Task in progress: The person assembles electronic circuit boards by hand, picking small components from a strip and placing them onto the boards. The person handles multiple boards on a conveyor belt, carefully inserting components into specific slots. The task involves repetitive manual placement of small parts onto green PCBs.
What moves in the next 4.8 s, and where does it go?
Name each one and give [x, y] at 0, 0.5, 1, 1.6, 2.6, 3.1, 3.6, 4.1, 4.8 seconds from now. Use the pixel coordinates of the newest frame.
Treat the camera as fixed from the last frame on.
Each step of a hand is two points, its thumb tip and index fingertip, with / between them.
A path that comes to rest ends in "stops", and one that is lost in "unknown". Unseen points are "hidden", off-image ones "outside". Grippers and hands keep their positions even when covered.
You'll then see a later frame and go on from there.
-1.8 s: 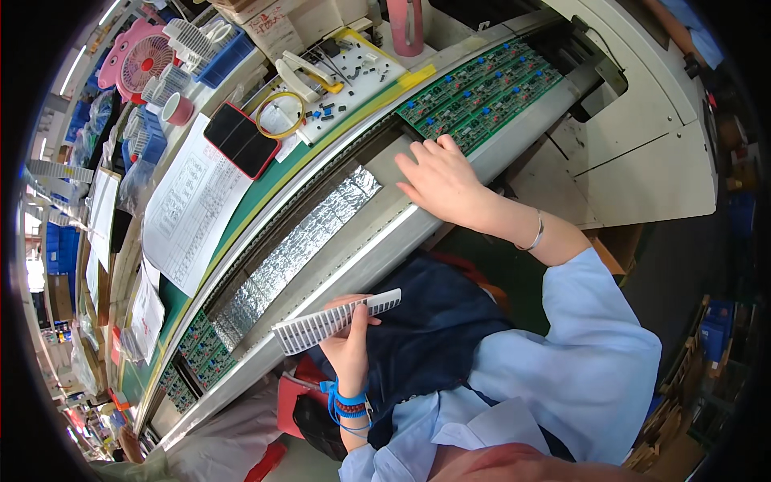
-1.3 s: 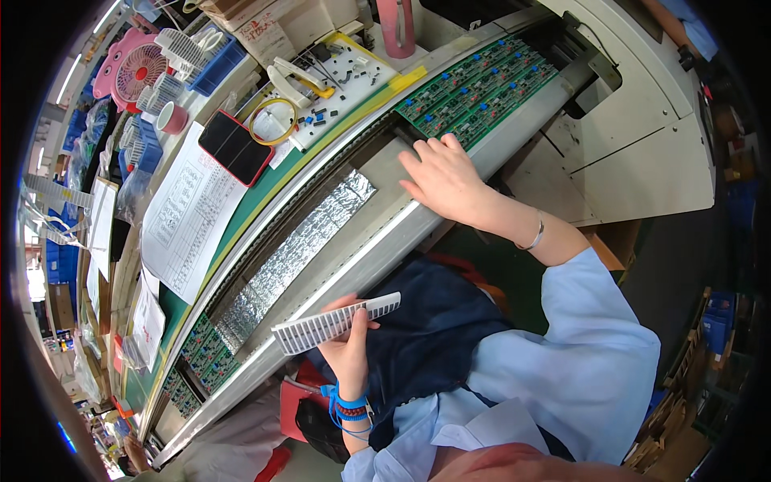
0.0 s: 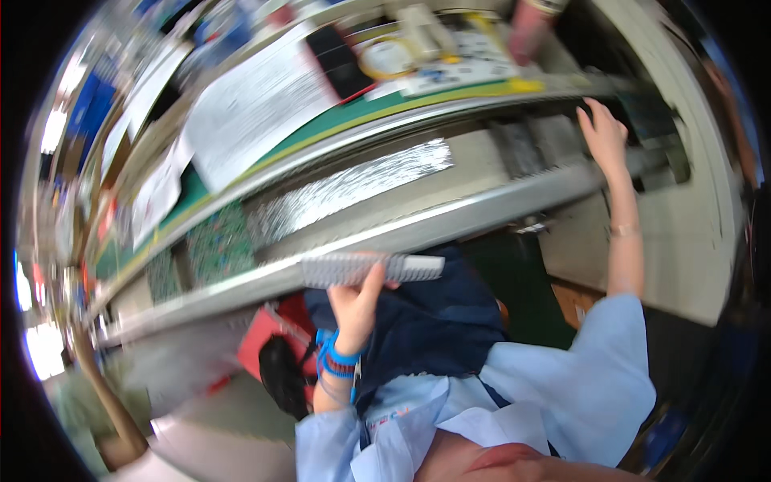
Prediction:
white barcode label sheet: [372, 269] [326, 273] [301, 276] [359, 197] [309, 276] [319, 279] [313, 282] [312, 281] [308, 273]
left hand: [378, 265]/[381, 257] [330, 272]/[328, 257] [279, 297]/[258, 278] [222, 269]/[218, 259] [327, 274]/[320, 264] [333, 273]/[325, 267] [329, 276]/[321, 271] [327, 276]/[322, 269] [324, 274]/[311, 260]
right hand: [581, 111]/[588, 101] [372, 267]/[375, 261] [333, 275]/[342, 275] [385, 222]/[392, 227] [335, 278]/[338, 268] [363, 254]/[363, 248] [376, 208]/[372, 191] [379, 171]/[383, 153] [394, 146]/[403, 135]

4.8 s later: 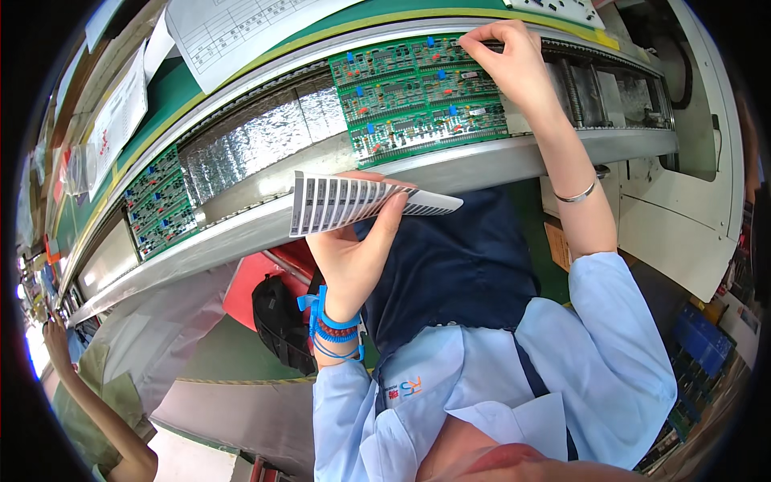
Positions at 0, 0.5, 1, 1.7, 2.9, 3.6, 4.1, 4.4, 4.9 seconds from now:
white barcode label sheet: [373, 200] [378, 192] [398, 196] [386, 196] [402, 197] [430, 191] [406, 201] [410, 202] [424, 199]
green circuit board panel: [418, 95] [418, 95] [418, 95] [418, 95] [418, 95] [493, 85] [457, 91] [468, 88] [483, 85]
left hand: [400, 200]/[380, 180] [385, 192]/[372, 174] [409, 189]/[397, 178] [394, 193]/[386, 181] [411, 194]/[400, 180] [439, 188]/[404, 143] [412, 192]/[388, 159] [423, 195]/[373, 145] [440, 192]/[384, 139]
right hand: [465, 47]/[473, 38] [447, 124]/[441, 108] [440, 184]/[444, 174] [457, 113]/[456, 93] [468, 40]/[483, 33] [559, 107]/[557, 106] [530, 117]/[529, 109] [539, 119]/[542, 101] [539, 130]/[551, 104]

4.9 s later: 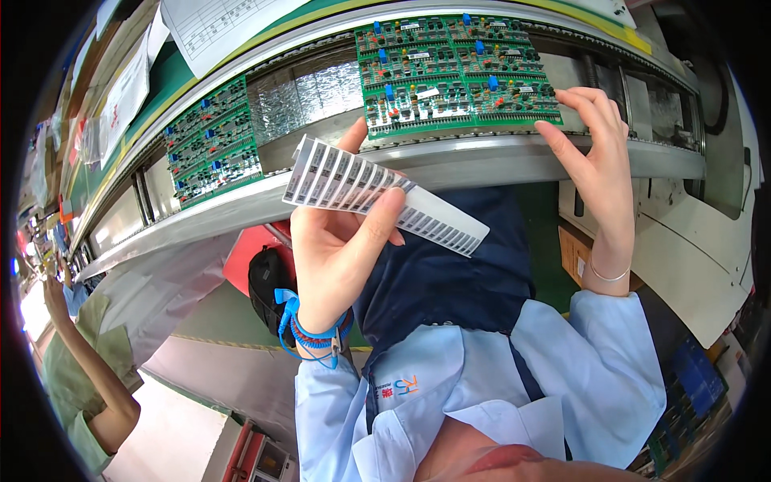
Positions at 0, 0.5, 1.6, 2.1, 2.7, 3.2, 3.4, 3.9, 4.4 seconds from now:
white barcode label sheet: [385, 195] [407, 194] [432, 195] [440, 192] [456, 181] [461, 181] [459, 188] [466, 188] [469, 187]
green circuit board panel: [458, 72] [476, 74] [499, 75] [507, 72] [509, 71] [516, 72] [517, 74] stops
left hand: [398, 191]/[354, 129] [417, 194]/[397, 139] [445, 195]/[399, 121] [456, 192]/[406, 119] [471, 189]/[451, 133] [477, 191]/[448, 127] [475, 191]/[451, 131] [479, 190]/[450, 125] [483, 190]/[452, 124]
right hand: [541, 130]/[560, 101] [556, 131]/[571, 104] [570, 134]/[586, 106] [577, 132]/[591, 106] [586, 130]/[596, 104] [587, 132]/[599, 106] [587, 136]/[600, 109] stops

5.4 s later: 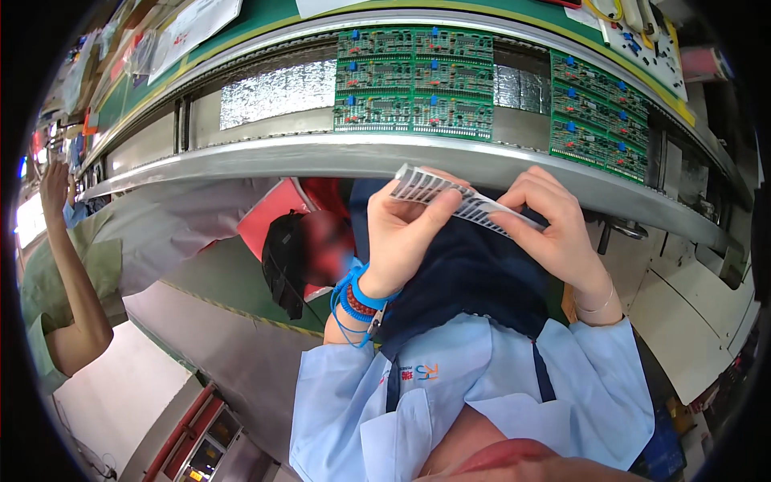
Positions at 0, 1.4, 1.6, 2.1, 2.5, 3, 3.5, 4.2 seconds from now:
white barcode label sheet: [464, 202] [479, 202] [485, 201] [495, 201] [493, 195] [505, 206] [491, 199] [497, 200]
left hand: [454, 198]/[457, 178] [432, 178]/[434, 177] [439, 181]/[443, 176] [462, 176]/[457, 179] [482, 187]/[473, 167] [502, 204]/[493, 183] [483, 191]/[473, 174] [488, 193]/[475, 175]
right hand: [495, 221]/[507, 213] [513, 217]/[526, 216] [519, 216]/[531, 214] [529, 217]/[538, 215] [524, 219]/[530, 210] [527, 214]/[533, 208] [561, 127]/[571, 111] [580, 97]/[595, 85]

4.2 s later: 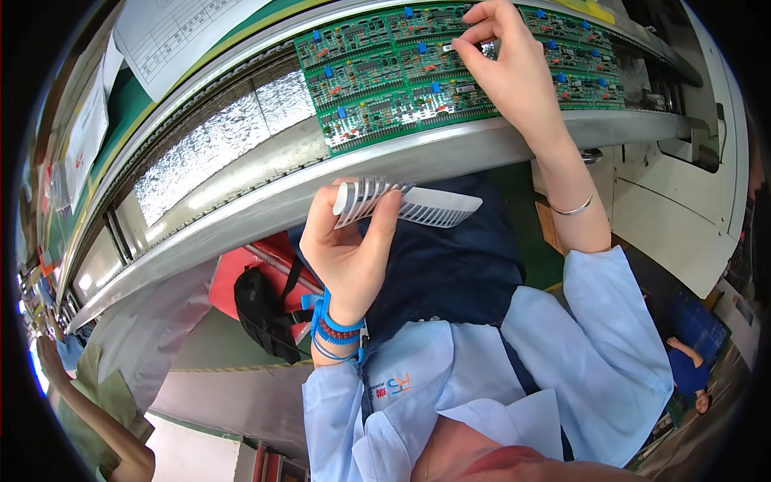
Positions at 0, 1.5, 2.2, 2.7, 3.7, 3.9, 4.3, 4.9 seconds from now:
white barcode label sheet: [406, 204] [417, 200] [412, 197] [412, 200] [446, 205] [461, 203] [496, 189] [534, 182]
green circuit board panel: [396, 75] [396, 75] [396, 75] [396, 75] [396, 75] [396, 75] [502, 58] [538, 58]
left hand: [394, 199]/[372, 188] [398, 188]/[391, 181] [389, 191]/[380, 184] [388, 194]/[379, 187] [417, 196]/[407, 188] [437, 181]/[431, 169] [479, 158]/[471, 148] [515, 151]/[508, 137]
right hand: [467, 42]/[479, 21] [430, 189]/[429, 172] [461, 84]/[459, 59] [460, 49]/[475, 32] [473, 8]/outside [551, 39]/[559, 27] [579, 107]/[585, 83] [604, 101]/[613, 76]

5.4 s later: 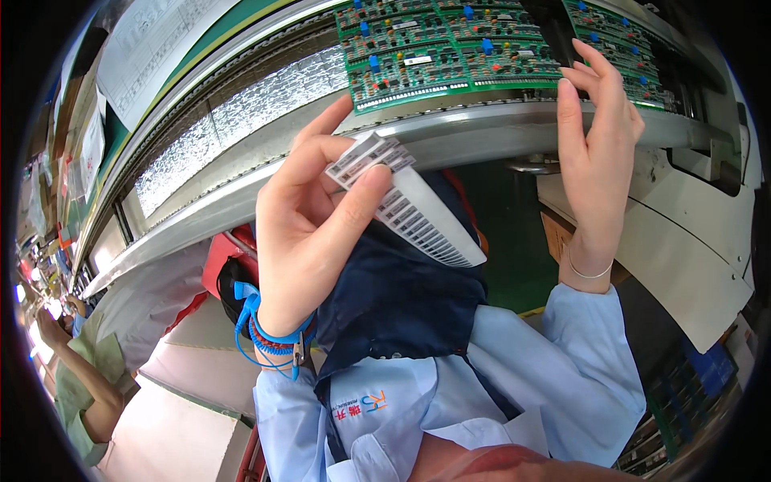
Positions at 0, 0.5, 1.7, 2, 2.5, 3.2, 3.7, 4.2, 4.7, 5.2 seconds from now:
white barcode label sheet: [405, 202] [433, 197] [476, 189] [480, 188] [442, 215] [396, 235] [390, 233] [385, 236] [384, 236] [379, 235]
green circuit board panel: [622, 57] [622, 57] [622, 57] [622, 57] [622, 57] [622, 57] [674, 78] [677, 83] [681, 88] [706, 99]
green circuit board panel: [451, 43] [470, 40] [501, 43] [497, 51] [505, 41] [563, 43] [594, 44] [600, 46] [615, 51] [664, 71]
left hand: [380, 178]/[381, 151] [418, 173]/[416, 157] [463, 166]/[460, 147] [468, 164]/[461, 149] [420, 199]/[423, 186] [354, 216]/[354, 209] [342, 211]/[344, 202] [333, 207]/[337, 202] [330, 206]/[335, 197] [325, 207]/[330, 182]
right hand: [564, 83]/[572, 47] [585, 84]/[593, 48] [605, 89]/[615, 56] [590, 100]/[606, 65] [533, 80]/[536, 44] [436, 74]/[448, 38] [476, 67]/[493, 40] [494, 70]/[511, 51] [515, 69]/[536, 55] [595, 67]/[610, 62]

